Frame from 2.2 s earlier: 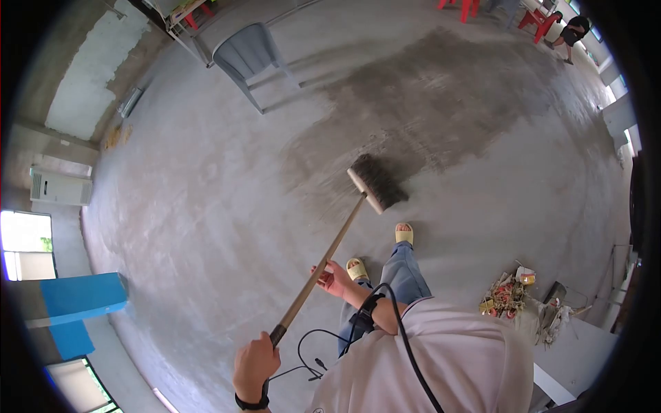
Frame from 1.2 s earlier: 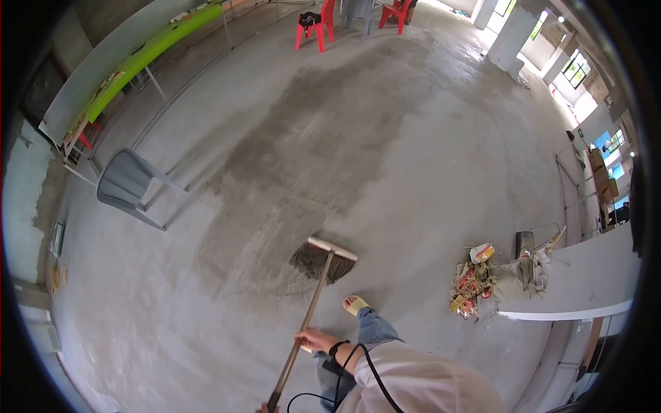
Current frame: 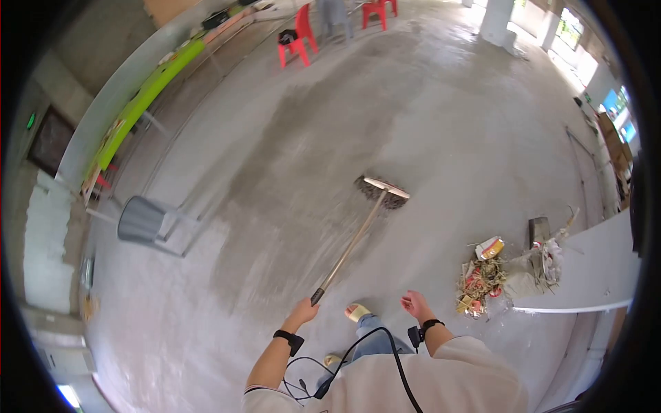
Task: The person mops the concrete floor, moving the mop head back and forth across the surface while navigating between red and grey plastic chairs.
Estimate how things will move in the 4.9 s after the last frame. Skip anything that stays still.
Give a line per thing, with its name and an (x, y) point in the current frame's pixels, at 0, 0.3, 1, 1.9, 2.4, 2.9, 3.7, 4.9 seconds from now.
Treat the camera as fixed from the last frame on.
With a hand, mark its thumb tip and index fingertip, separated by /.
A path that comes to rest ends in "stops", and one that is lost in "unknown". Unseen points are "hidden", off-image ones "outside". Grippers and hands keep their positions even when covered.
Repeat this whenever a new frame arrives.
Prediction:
wooden-handled string mop: (356, 236) (320, 293) (270, 407) (302, 361) (375, 260) (367, 239) (371, 226) (428, 106)
left hand: (319, 307)/(311, 306) (285, 362)/(277, 362) outside outside (349, 318)/(339, 320) (329, 305)/(323, 310) (354, 317)/(347, 319) (420, 132)/(412, 137)
right hand: (408, 292)/(406, 295) (336, 316)/(332, 322) outside (303, 367)/(303, 368) (420, 304)/(420, 298) (443, 291)/(441, 291) (360, 266)/(361, 268) (449, 153)/(444, 159)

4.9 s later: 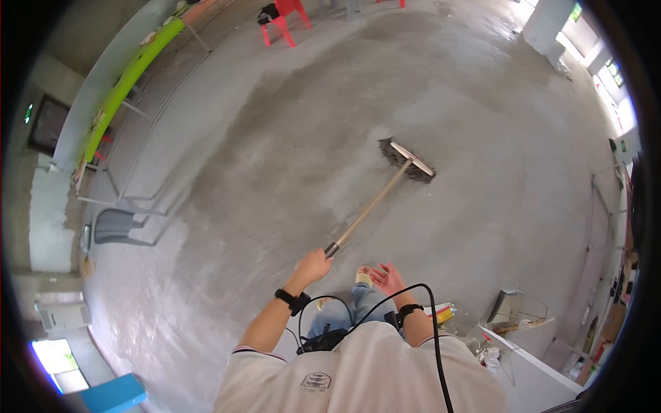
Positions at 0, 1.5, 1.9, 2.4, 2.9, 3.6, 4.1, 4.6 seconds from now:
wooden-handled string mop: (373, 204) (309, 302) (335, 257) (411, 156) (408, 162) (372, 191) (421, 148) (478, 79)
left hand: (331, 259)/(322, 258) (267, 402)/(263, 401) (291, 347)/(286, 347) (387, 210)/(377, 213) (376, 226)/(366, 228) (323, 286)/(315, 283) (389, 204)/(380, 207) (464, 99)/(455, 100)
right hand: (389, 263)/(381, 265) (280, 350)/(282, 353) (310, 293)/(312, 294) (448, 220)/(445, 217) (453, 223)/(451, 221) (362, 212)/(355, 220) (404, 169)/(403, 162) (519, 170)/(519, 168)

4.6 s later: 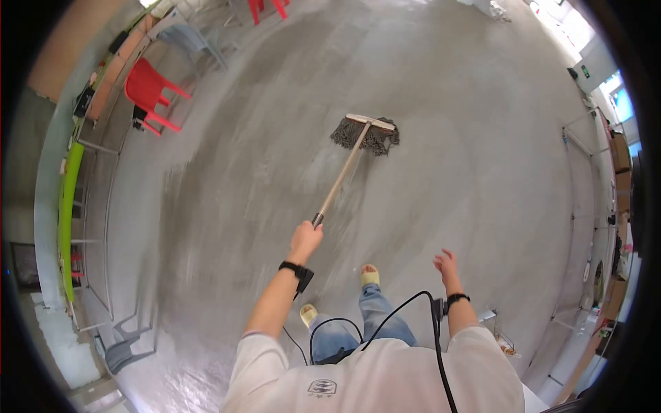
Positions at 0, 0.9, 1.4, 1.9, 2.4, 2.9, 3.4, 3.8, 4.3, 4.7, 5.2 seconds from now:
wooden-handled string mop: (346, 167) (328, 177) (326, 233) (331, 237) (341, 167) (386, 58) (380, 59) (350, 70) (362, 93) (374, 76) (392, 8)
left hand: (321, 227)/(311, 230) (285, 272)/(276, 276) (285, 357)/(278, 362) (307, 368)/(303, 372) (311, 262)/(304, 268) (380, 89)/(376, 97) (361, 99)/(357, 104) (324, 116)/(314, 128) (359, 129)/(353, 142) (371, 110)/(364, 122) (383, 22)/(376, 27)
right hand: (440, 257)/(442, 249) (370, 222)/(370, 222) (303, 282)/(303, 290) (315, 300)/(319, 303) (329, 210)/(332, 209) (488, 182)/(487, 179) (476, 166)/(473, 167) (424, 102)/(421, 103) (352, 123)/(352, 131) (364, 98)/(365, 99) (446, 64)/(445, 64)

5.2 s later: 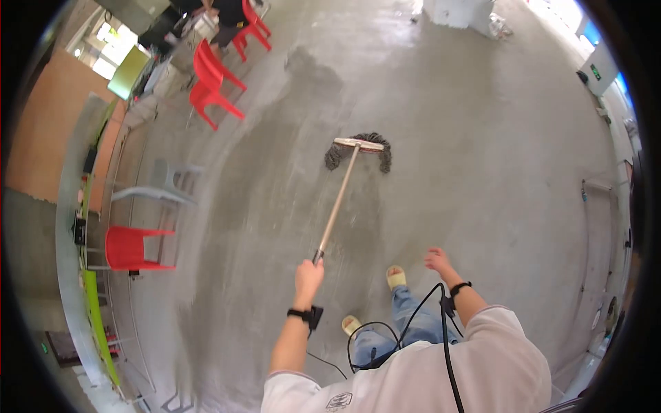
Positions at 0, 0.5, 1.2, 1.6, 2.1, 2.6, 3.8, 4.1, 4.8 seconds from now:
wooden-handled string mop: (340, 196) (361, 155) (330, 196) (348, 198) (367, 151) (372, 57) (382, 63) (382, 73) (388, 81)
left hand: (320, 260)/(311, 267) (353, 219)/(345, 227) (305, 296)/(296, 304) (349, 293)/(337, 297) (362, 220)/(354, 226) (372, 87)/(367, 96) (395, 50)/(393, 57) (422, 53)/(417, 57) (426, 80)/(423, 84)
right hand: (428, 256)/(428, 249) (508, 288)/(506, 289) (354, 225)/(356, 230) (349, 223)/(350, 234) (368, 185)/(366, 187) (442, 117)/(440, 119) (379, 80)/(383, 86) (388, 108)/(391, 110) (391, 112)/(392, 114)

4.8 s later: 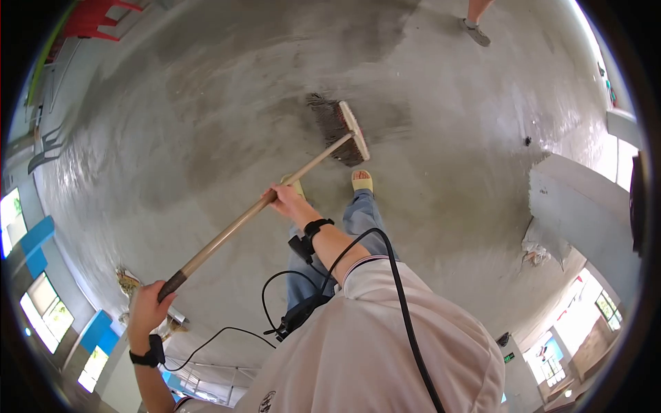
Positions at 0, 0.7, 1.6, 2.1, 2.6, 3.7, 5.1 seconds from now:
wooden-handled string mop: (292, 179) (471, 175) (302, 244) (249, 288) (307, 259) (355, 245) (186, 289)
left hand: (174, 296)/(165, 295) (434, 216)/(423, 211) (245, 319)/(237, 318) (206, 363)/(198, 364) (247, 332)/(240, 329) (286, 307)/(276, 302) (159, 354)/(155, 355)
right hand: (274, 183)/(270, 187) (461, 174)/(461, 175) (294, 234)/(296, 232) (238, 279)/(237, 282) (290, 253)/(289, 254) (336, 233)/(338, 233) (176, 300)/(177, 300)

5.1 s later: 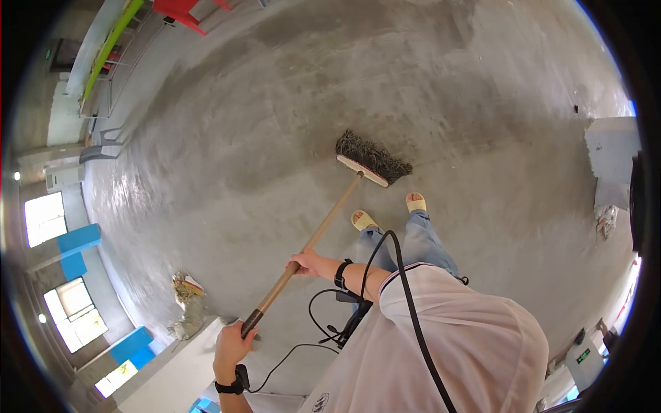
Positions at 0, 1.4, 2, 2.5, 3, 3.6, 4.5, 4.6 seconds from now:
wooden-handled string mop: (323, 225) (481, 159) (393, 196) (325, 220) (284, 200) (199, 232) (184, 265) (191, 259)
left hand: (258, 330)/(246, 334) (444, 206)/(433, 201) (335, 261)/(327, 255) (272, 268)/(270, 264) (223, 245)/(223, 242) (161, 268)/(159, 265) (142, 314)/(141, 310) (146, 307)/(145, 302)
right hand: (291, 258)/(291, 260) (468, 167)/(466, 169) (387, 193)/(382, 197) (338, 197)/(338, 202) (307, 191)/(307, 196) (217, 228)/(219, 233) (178, 274)/(181, 276) (183, 269)/(186, 271)

